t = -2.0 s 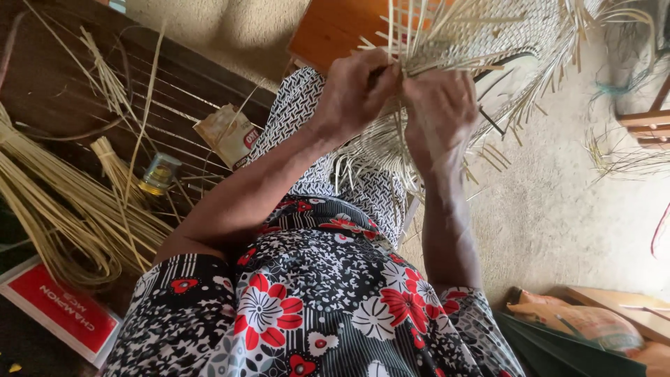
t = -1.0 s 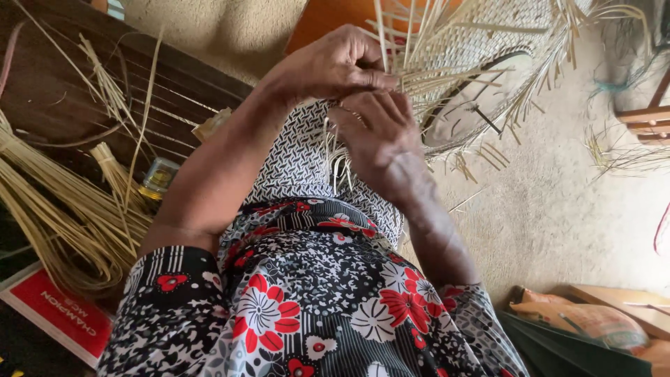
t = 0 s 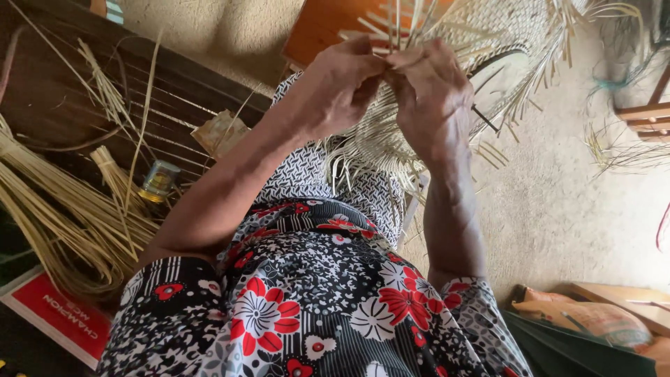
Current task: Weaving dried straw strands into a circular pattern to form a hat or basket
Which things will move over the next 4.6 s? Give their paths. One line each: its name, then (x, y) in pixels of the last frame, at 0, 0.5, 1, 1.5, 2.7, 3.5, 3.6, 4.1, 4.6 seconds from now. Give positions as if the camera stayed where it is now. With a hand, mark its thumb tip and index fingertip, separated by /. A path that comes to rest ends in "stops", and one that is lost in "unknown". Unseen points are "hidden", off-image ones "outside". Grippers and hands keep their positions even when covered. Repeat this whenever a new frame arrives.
left hand: (380, 78)/(394, 83) (388, 78)/(384, 88) (389, 77)/(400, 76) (395, 75)/(405, 68) (377, 70)/(372, 81) (390, 70)/(388, 72) (387, 70)/(387, 74) (391, 71)/(400, 71) (399, 63)/(411, 58)
right hand: (387, 62)/(390, 60) (401, 62)/(407, 71) (411, 61)/(421, 66) (405, 65)/(400, 49) (439, 49)/(448, 31) (401, 49)/(412, 59) (401, 60)/(403, 77) (407, 53)/(411, 78) (413, 55)/(408, 48)

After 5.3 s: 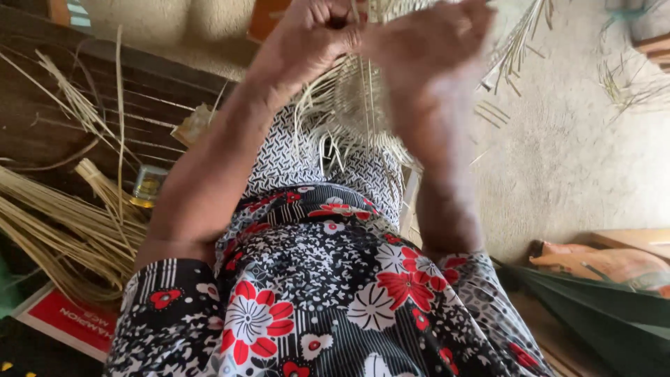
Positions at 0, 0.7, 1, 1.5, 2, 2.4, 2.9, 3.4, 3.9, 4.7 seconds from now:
partly woven straw hat on a round form: (429, 42) (425, 31) (421, 30) (429, 24) (426, 24) (424, 23) (429, 21) (422, 25) (421, 28) (426, 23)
left hand: (372, 35)/(371, 42) (334, 46)/(336, 60) (343, 41)/(338, 58) (356, 38)/(347, 56) (352, 23)/(334, 53) (358, 38)/(361, 45) (361, 27)/(370, 12) (354, 42)/(319, 46) (340, 39)/(328, 54) (355, 32)/(353, 47)
right hand: (376, 31)/(365, 35) (380, 54)/(385, 74) outside (352, 38)/(353, 53) (359, 32)/(364, 48) (372, 6)/outside (376, 17)/(363, 18) (306, 71)/(305, 67) (387, 31)/(388, 56) (366, 13)/(369, 30)

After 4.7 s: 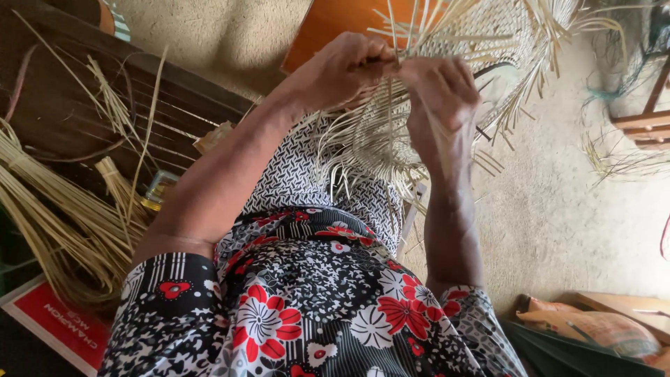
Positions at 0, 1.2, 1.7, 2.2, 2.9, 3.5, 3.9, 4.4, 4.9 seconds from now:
left hand: (393, 75)/(389, 87) (399, 63)/(406, 55) (390, 68)/(386, 73) (378, 74)/(361, 82) (389, 78)/(388, 79) (393, 69)/(393, 74) (402, 61)/(385, 73) (398, 61)/(395, 73) (402, 65)/(402, 68)
right hand: (403, 61)/(404, 75) (418, 60)/(409, 51) (394, 70)/(388, 74) (368, 91)/(388, 109) (399, 59)/(398, 58) (411, 38)/(405, 45) (430, 57)/(419, 72) (414, 73)/(404, 83) (422, 58)/(416, 74)

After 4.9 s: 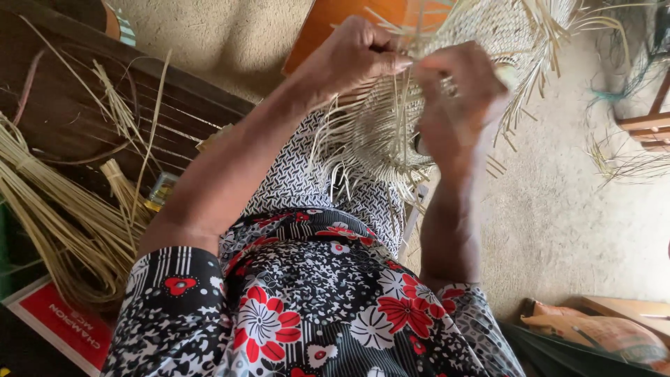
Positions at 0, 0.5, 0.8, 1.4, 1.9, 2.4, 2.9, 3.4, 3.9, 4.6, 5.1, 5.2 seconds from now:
partly woven straw hat on a round form: (455, 73) (452, 79) (445, 79) (461, 76) (469, 85) (468, 94) (482, 91) (472, 98) (466, 98) (462, 98) (470, 104) (468, 105)
left hand: (405, 67)/(406, 69) (382, 61)/(388, 74) (383, 77)/(368, 85) (394, 57)/(387, 71) (397, 61)/(395, 66) (391, 67)/(392, 62) (407, 58)/(413, 51) (391, 49)/(379, 61) (381, 63)/(371, 70) (385, 69)/(394, 66) (388, 79)/(401, 77) (397, 72)/(399, 70)
right hand: (425, 60)/(419, 75) (384, 82)/(396, 97) (432, 51)/(439, 76) (399, 58)/(400, 78) (406, 59)/(406, 77) (407, 48)/(410, 42) (419, 56)/(420, 47) (409, 75)/(404, 97) (395, 91)/(399, 102) (405, 60)/(413, 73) (413, 47)/(419, 60) (412, 41)/(416, 56)

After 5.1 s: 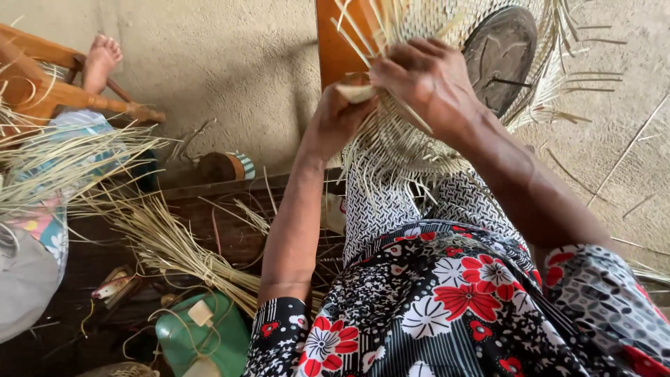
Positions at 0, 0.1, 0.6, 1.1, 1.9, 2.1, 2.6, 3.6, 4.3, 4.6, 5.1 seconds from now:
partly woven straw hat on a round form: (466, 65) (465, 67) (462, 62) (457, 62) (449, 70) (455, 65) (452, 70) (451, 63) (457, 62) stops
left hand: (375, 103)/(383, 95) (379, 92)/(380, 90) (376, 93)/(377, 95) (377, 82)/(377, 89) (362, 98)/(365, 98) (366, 87)/(366, 100) (372, 86)/(362, 99) (370, 72)/(377, 82) (374, 74)/(376, 79) (377, 75)/(372, 68) (378, 71)/(374, 68)
right hand: (375, 68)/(385, 74) (370, 65)/(382, 72) (381, 63)/(391, 72) (404, 84)/(396, 95) (349, 112)/(338, 119) (367, 96)/(387, 100) (395, 45)/(388, 66) (379, 78)/(382, 83) (400, 63)/(386, 62) (395, 54)/(382, 58) (393, 55)/(387, 62)

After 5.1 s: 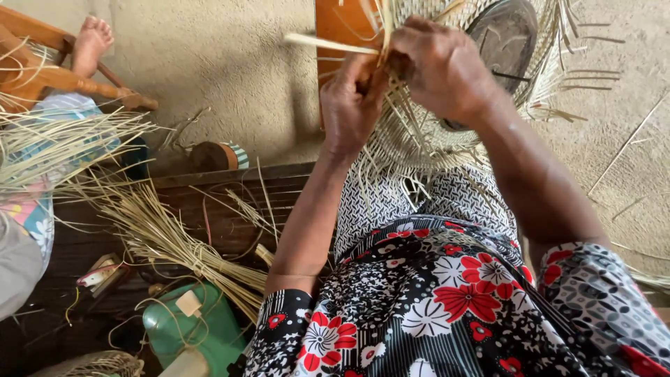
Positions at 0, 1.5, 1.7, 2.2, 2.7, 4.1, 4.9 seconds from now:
partly woven straw hat on a round form: (467, 61) (466, 65) (461, 59) (464, 60) (455, 69) (463, 59) (453, 71)
left hand: (386, 65)/(382, 61) (373, 78)/(376, 77) (369, 63)/(378, 74) (382, 69)/(382, 66) (384, 68)/(387, 62) (396, 99)/(384, 120) (400, 109)/(390, 137)
right hand: (401, 49)/(395, 55) (380, 49)/(393, 57) (374, 63)/(390, 78) (397, 45)/(394, 66) (381, 40)/(390, 46) (520, 60)/(518, 90) (521, 80)/(561, 70)

